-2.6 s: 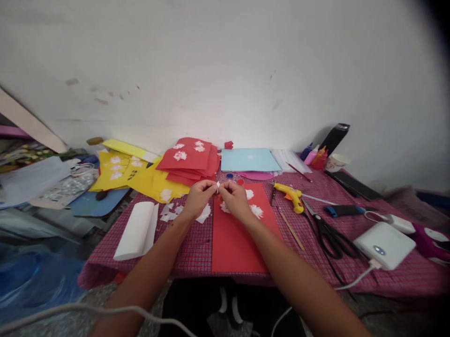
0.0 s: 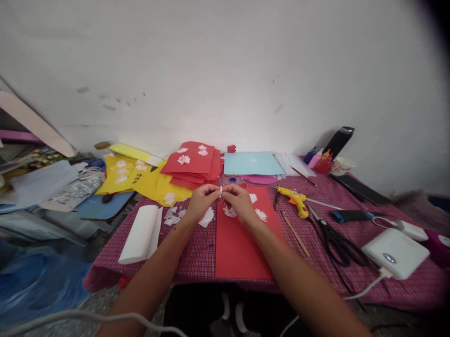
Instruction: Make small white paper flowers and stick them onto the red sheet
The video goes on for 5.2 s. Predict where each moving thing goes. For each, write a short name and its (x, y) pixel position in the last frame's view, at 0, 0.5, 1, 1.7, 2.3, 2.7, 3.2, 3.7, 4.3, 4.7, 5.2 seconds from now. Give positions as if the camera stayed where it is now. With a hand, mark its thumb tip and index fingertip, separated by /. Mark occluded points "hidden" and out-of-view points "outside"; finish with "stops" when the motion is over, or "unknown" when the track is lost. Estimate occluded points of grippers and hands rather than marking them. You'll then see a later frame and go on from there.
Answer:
small white tissue paper piece: (221, 191) (222, 190) (222, 189) (221, 190) (218, 189) (216, 187) (209, 184) (201, 181) (220, 189) stops
small white tissue paper piece: hidden hidden hidden hidden hidden (222, 187) (224, 187) (207, 215) hidden hidden hidden
left hand: (221, 192)/(221, 192) (222, 192)/(221, 192) (223, 192)/(222, 191) (220, 190)/(221, 193) (217, 188)/(217, 190) (216, 186)/(215, 187) (207, 182)/(206, 184) (199, 179)/(198, 182) (220, 190)/(221, 192) stops
right hand: (223, 193)/(224, 194) (223, 190)/(223, 196) (224, 191)/(224, 197) (223, 191)/(223, 196) (224, 190)/(224, 197) (225, 191)/(225, 196) (229, 189)/(229, 195) (212, 217)/(206, 216) (222, 194)/(221, 193) stops

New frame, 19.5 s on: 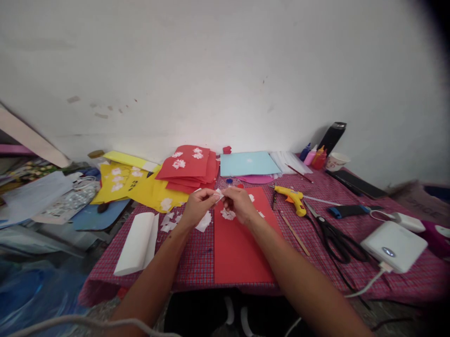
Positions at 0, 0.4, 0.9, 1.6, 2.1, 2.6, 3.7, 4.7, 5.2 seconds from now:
left hand: (218, 196)/(218, 198) (218, 195)/(216, 198) (214, 190)/(215, 196) (218, 194)/(216, 201) (219, 195)/(216, 203) (216, 192)/(218, 200) (213, 190)/(215, 200) (218, 195)/(222, 196) (211, 190)/(214, 194)

